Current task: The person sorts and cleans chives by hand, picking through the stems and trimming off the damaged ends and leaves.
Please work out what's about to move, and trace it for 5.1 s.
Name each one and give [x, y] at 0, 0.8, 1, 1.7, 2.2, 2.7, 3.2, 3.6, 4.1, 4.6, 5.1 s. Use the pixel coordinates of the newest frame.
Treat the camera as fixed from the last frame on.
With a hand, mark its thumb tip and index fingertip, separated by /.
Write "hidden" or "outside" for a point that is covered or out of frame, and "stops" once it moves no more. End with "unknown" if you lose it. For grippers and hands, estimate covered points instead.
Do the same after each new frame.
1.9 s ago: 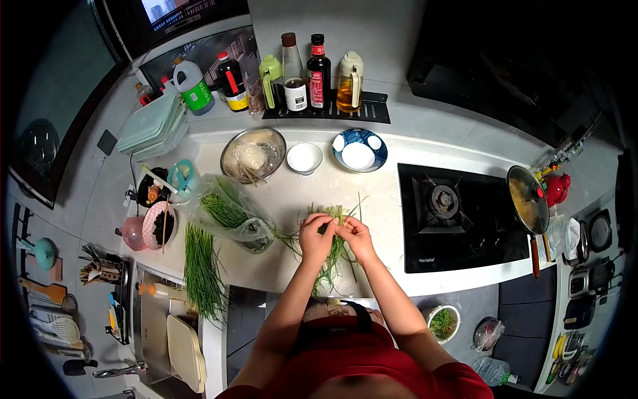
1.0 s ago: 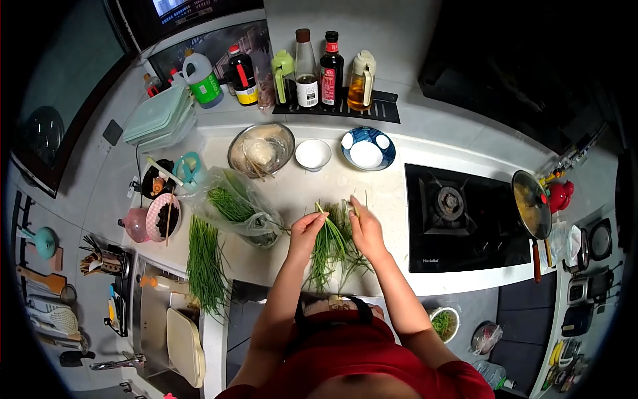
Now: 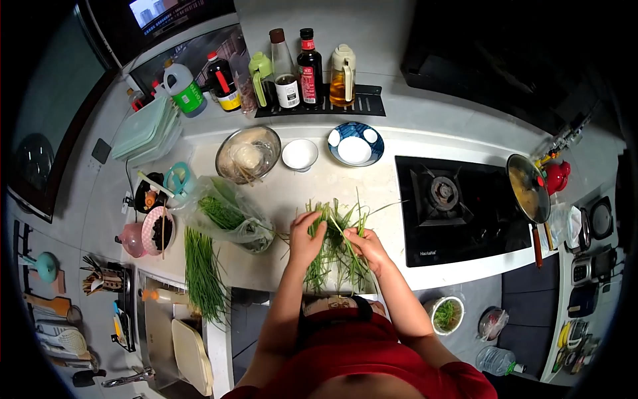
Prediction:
left hand: [323, 223]/[319, 214] [328, 223]/[326, 222] [310, 218]/[306, 218] [323, 218]/[325, 220] [333, 224]/[334, 227] [335, 229]/[332, 230] [315, 215]/[309, 211] [336, 223]/[334, 225] [339, 226]/[336, 226] [334, 217]/[332, 216] [332, 215]/[326, 217]
right hand: [346, 232]/[345, 237] [347, 233]/[341, 238] [346, 235]/[341, 241] [344, 229]/[335, 226] [346, 233]/[339, 235] [346, 231]/[344, 231] [353, 233]/[349, 239] [344, 233]/[343, 234] [346, 229]/[340, 235] [350, 225]/[343, 232] [350, 227]/[344, 230]

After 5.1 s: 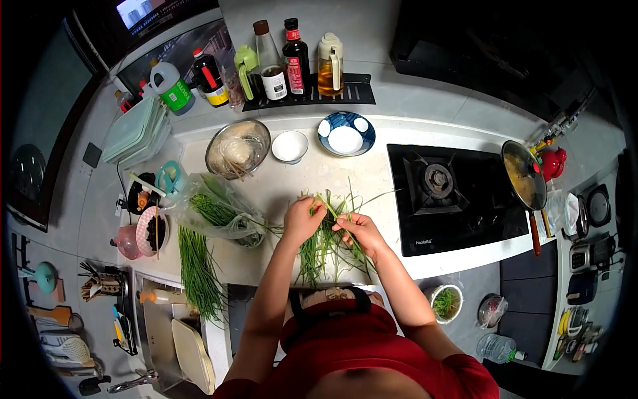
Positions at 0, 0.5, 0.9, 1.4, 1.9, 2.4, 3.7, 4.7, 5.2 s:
left hand: [323, 207]/[317, 209] [309, 204]/[306, 204] [315, 204]/[311, 205] [311, 205]/[310, 209] [308, 202]/[312, 199] [341, 214]/[341, 216] [300, 207]/[294, 203] [321, 213]/[321, 213] [300, 208]/[293, 215]
right hand: [342, 218]/[336, 222] [341, 222]/[337, 227] [343, 223]/[339, 224] [358, 211]/[352, 214] [359, 213]/[352, 210] [344, 224]/[335, 225] [350, 224]/[346, 227] [339, 225]/[332, 228] [347, 225]/[341, 227]

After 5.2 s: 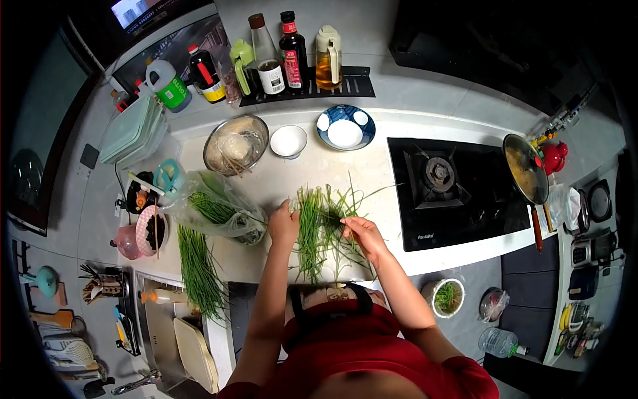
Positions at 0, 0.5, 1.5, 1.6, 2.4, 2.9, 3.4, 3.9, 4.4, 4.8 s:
small bunch of green chives: [334, 219] [314, 223] [273, 225] [282, 219] [275, 221] [278, 220] [289, 224] [260, 225] [253, 231] [276, 212]
left hand: [300, 204]/[292, 211] [287, 205]/[298, 213] [276, 216]/[278, 216] [285, 211]/[286, 209] [279, 203]/[281, 209] [276, 202]/[278, 210] [293, 210]/[294, 215] [247, 205]/[258, 207] [252, 210]/[257, 214] [287, 195]/[288, 192]
right hand: [348, 220]/[342, 223] [338, 233]/[336, 233] [321, 200]/[323, 199] [313, 201]/[312, 198] [294, 218]/[288, 221] [300, 225]/[295, 227] [312, 219]/[306, 222] [344, 208]/[348, 210] [330, 193]/[331, 193] [306, 208]/[304, 205]

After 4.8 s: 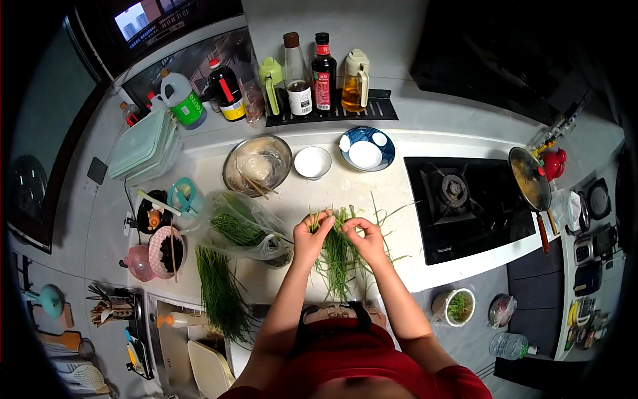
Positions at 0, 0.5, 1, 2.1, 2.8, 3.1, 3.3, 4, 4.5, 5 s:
small bunch of green chives: [319, 234] [324, 236] [326, 235] [322, 239] [320, 240] [321, 240] [322, 239] [326, 239] [327, 239] [331, 242]
left hand: [331, 218]/[330, 214] [335, 222]/[335, 222] [330, 225]/[325, 223] [330, 231]/[331, 234] [327, 232]/[329, 229] [332, 236]/[333, 236] stops
right hand: [347, 229]/[345, 227] [337, 234]/[336, 230] [344, 237]/[339, 241] [338, 243]/[335, 241] [341, 244]/[335, 245] [339, 243]/[332, 246] [343, 243]/[334, 246] [345, 242]/[339, 245] stops

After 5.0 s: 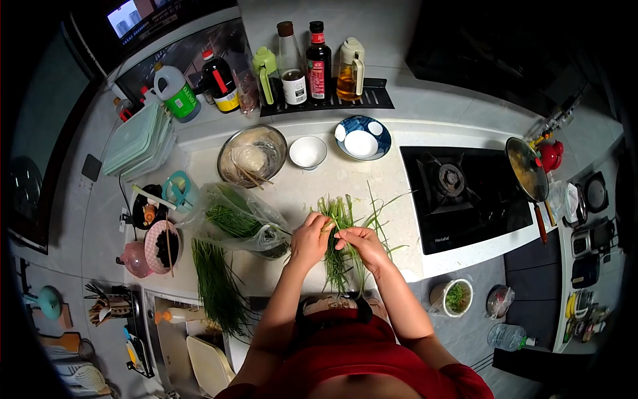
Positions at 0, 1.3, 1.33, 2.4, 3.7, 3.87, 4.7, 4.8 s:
small bunch of green chives: [328, 231] [322, 225] [323, 225] [326, 232] [301, 241] [297, 238] [312, 231] [315, 229]
left hand: [331, 225]/[329, 222] [329, 221]/[324, 222] [331, 223]/[326, 224] [333, 228]/[329, 223] [290, 212]/[298, 217] [280, 215]/[289, 219] [323, 214]/[322, 212] [327, 212]/[327, 210]
right hand: [342, 233]/[336, 237] [343, 232]/[337, 236] [343, 232]/[337, 236] [342, 239]/[337, 239] [344, 246]/[342, 241] [357, 231]/[358, 230] [343, 218]/[340, 216] [340, 222]/[337, 221]

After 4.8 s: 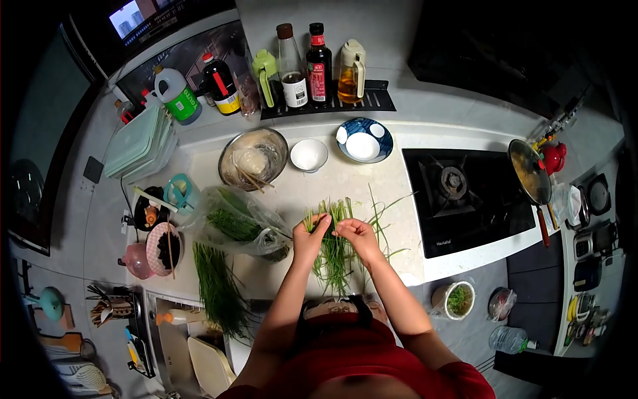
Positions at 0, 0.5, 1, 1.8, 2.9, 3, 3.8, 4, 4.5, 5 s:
small bunch of green chives: [315, 233] [317, 232] [302, 229] [274, 250] [265, 260] [265, 260] [314, 230] [299, 238] [295, 227] [287, 223]
left hand: [327, 217]/[327, 215] [325, 222]/[321, 225] [313, 216]/[310, 215] [260, 228]/[271, 237] [264, 238]/[266, 242] [264, 240]/[266, 242] [328, 217]/[325, 219] [309, 209]/[308, 213] [311, 213]/[309, 218] [300, 213]/[290, 215]
right hand: [341, 226]/[337, 225] [340, 233]/[333, 238] [344, 231]/[335, 235] [316, 238]/[315, 234] [298, 247]/[299, 234] [302, 240]/[304, 234] [344, 225]/[340, 223] [353, 222]/[352, 218] [317, 227]/[313, 224] [336, 235]/[332, 236]

